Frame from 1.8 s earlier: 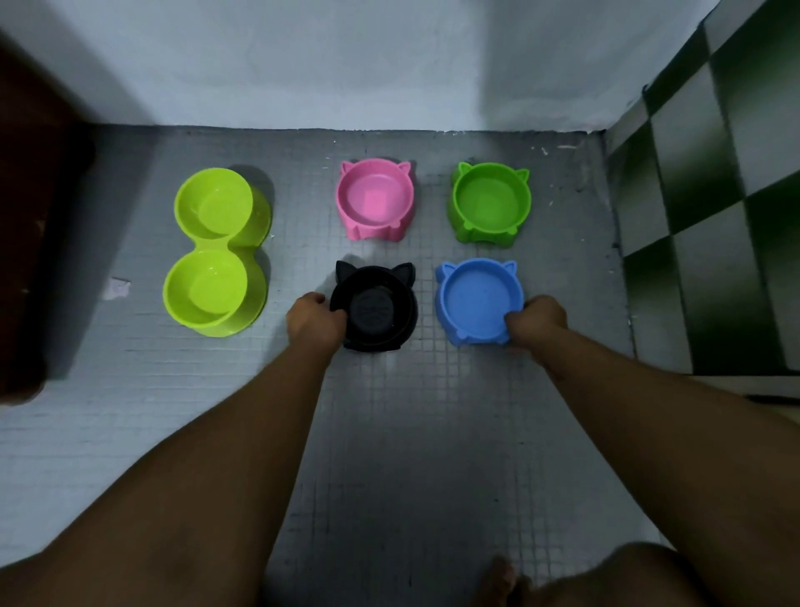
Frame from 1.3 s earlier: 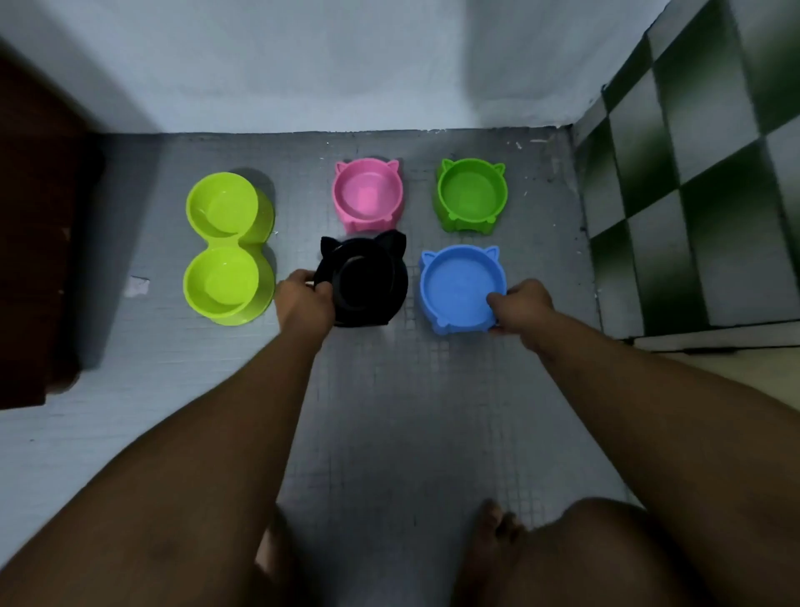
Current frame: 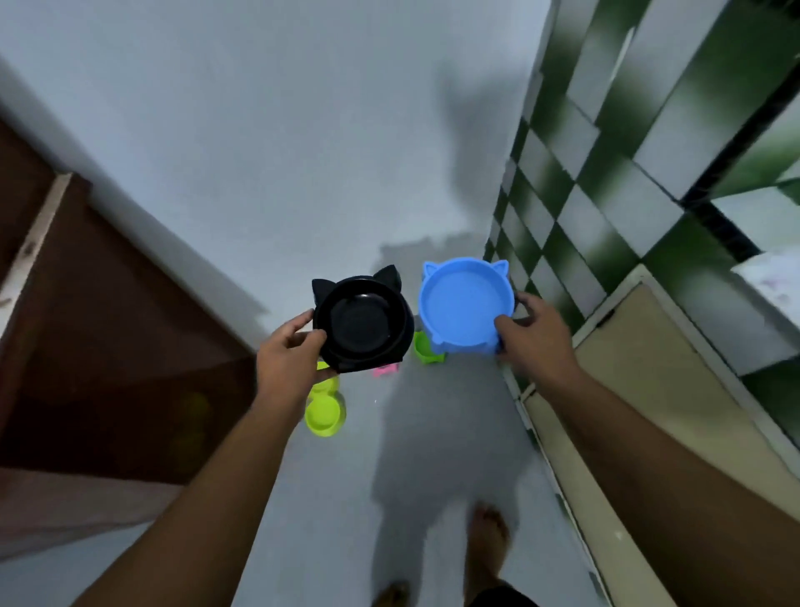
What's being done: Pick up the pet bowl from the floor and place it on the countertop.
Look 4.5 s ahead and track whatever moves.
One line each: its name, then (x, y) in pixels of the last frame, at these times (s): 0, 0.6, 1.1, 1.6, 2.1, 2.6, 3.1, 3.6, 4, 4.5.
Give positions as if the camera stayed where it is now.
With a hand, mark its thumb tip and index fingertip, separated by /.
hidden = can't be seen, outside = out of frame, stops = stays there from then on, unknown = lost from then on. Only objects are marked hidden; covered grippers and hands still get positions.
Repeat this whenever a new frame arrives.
black cat-ear pet bowl: (362, 322) (547, 413) hidden hidden hidden hidden hidden hidden hidden hidden
blue cat-ear pet bowl: (466, 304) (747, 484) hidden hidden hidden hidden hidden hidden hidden hidden
left hand: (321, 337)/(317, 315) (465, 399)/(488, 343) unknown
right hand: (498, 320)/(507, 294) outside unknown

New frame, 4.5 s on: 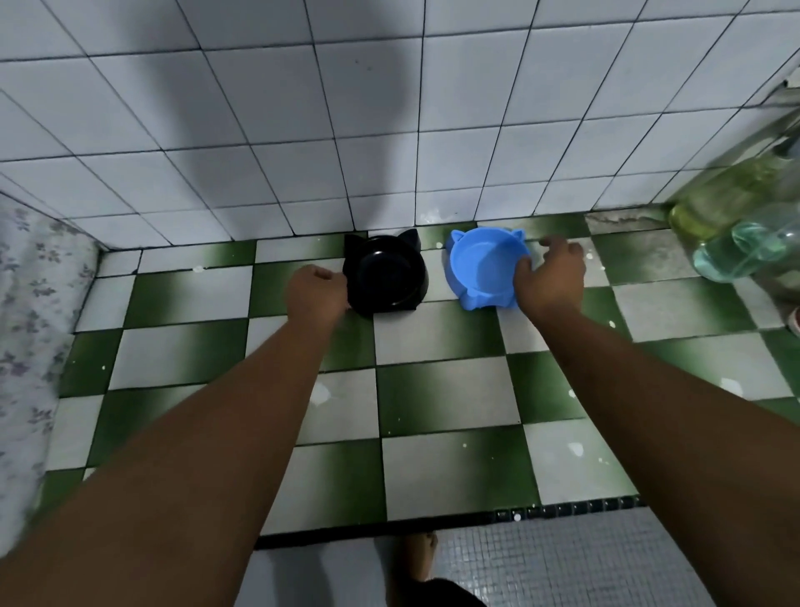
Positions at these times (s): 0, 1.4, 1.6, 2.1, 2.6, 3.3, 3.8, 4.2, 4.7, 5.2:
right hand: (526, 256)/(541, 243) outside outside outside outside outside outside outside outside outside

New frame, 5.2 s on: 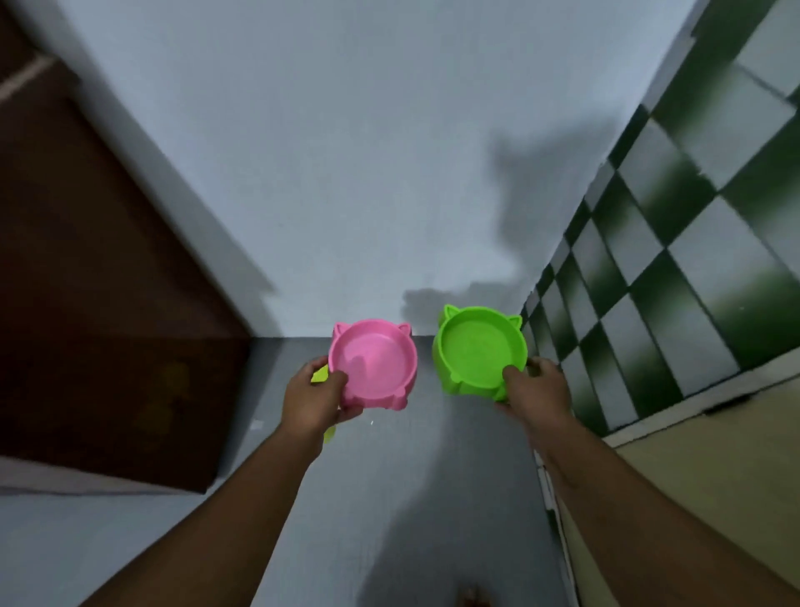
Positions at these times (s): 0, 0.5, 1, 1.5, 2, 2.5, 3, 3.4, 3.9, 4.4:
pink cat-ear pet bowl: (372, 363) (382, 469) outside hidden hidden hidden hidden hidden hidden hidden
green cat-ear pet bowl: (480, 352) (593, 499) hidden hidden hidden hidden hidden hidden hidden hidden
left hand: (343, 380)/(338, 364) (330, 493)/(327, 459) outside unknown
right hand: (508, 371)/(515, 358) (632, 524)/(643, 492) outside unknown

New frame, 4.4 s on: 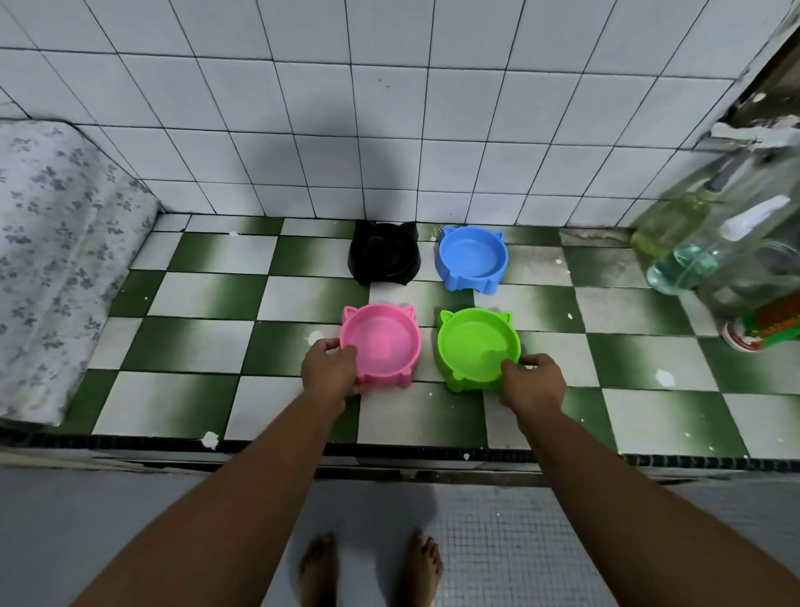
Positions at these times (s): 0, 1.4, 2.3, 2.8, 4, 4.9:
pink cat-ear pet bowl: (380, 343) (342, 359) stops
green cat-ear pet bowl: (478, 348) (366, 394) stops
left hand: (351, 356)/(339, 345) outside outside outside outside outside
right hand: (504, 363)/(512, 364) outside outside outside outside outside

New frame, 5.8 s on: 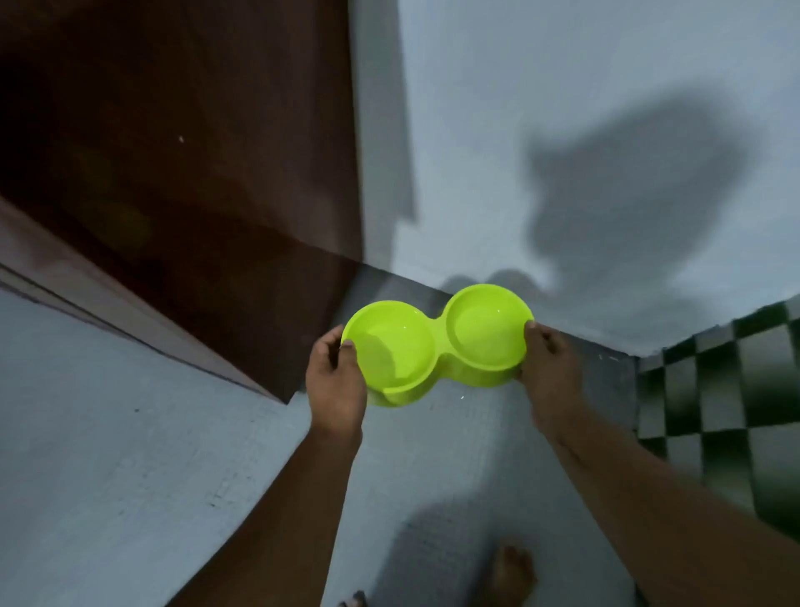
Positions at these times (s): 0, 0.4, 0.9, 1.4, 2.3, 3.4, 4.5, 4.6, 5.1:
lime double pet bowl: (438, 342) (513, 404) hidden hidden hidden hidden hidden hidden hidden
left hand: (346, 343)/(346, 330) (359, 365)/(363, 338) unknown
right hand: (528, 318)/(516, 326) (686, 424)/(667, 433) unknown

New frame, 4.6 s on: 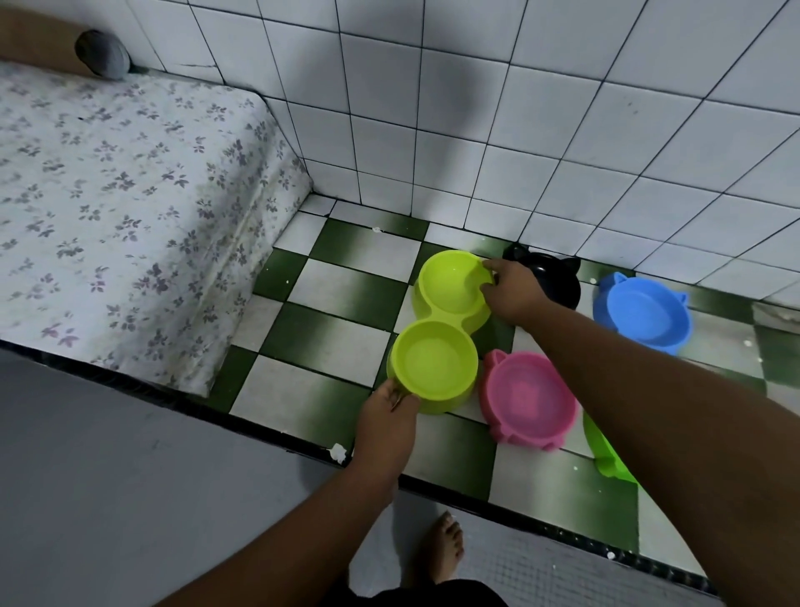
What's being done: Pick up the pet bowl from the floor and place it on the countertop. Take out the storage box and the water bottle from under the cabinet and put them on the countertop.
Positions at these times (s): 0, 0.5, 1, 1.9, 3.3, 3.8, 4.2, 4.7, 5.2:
blue storage box with handle: (336, 452) (336, 452) (336, 452) (336, 452) (336, 452) (336, 452) (342, 439) (344, 447) (336, 472)
left hand: (413, 400)/(410, 378) (407, 398)/(399, 374) (378, 325)/(379, 307) (406, 455)/(409, 442) (306, 475)/(310, 468) (326, 413)/(323, 393) (317, 405)/(320, 398) (320, 414)/(323, 406) (309, 439)/(313, 436)
right hand: (485, 286)/(488, 262) (470, 280)/(472, 269) (450, 305)/(452, 300) (510, 472)/(509, 468) (371, 510)/(367, 508) (383, 438)/(385, 438) (383, 440)/(386, 438) (386, 450)/(395, 443) (399, 452)/(397, 456)

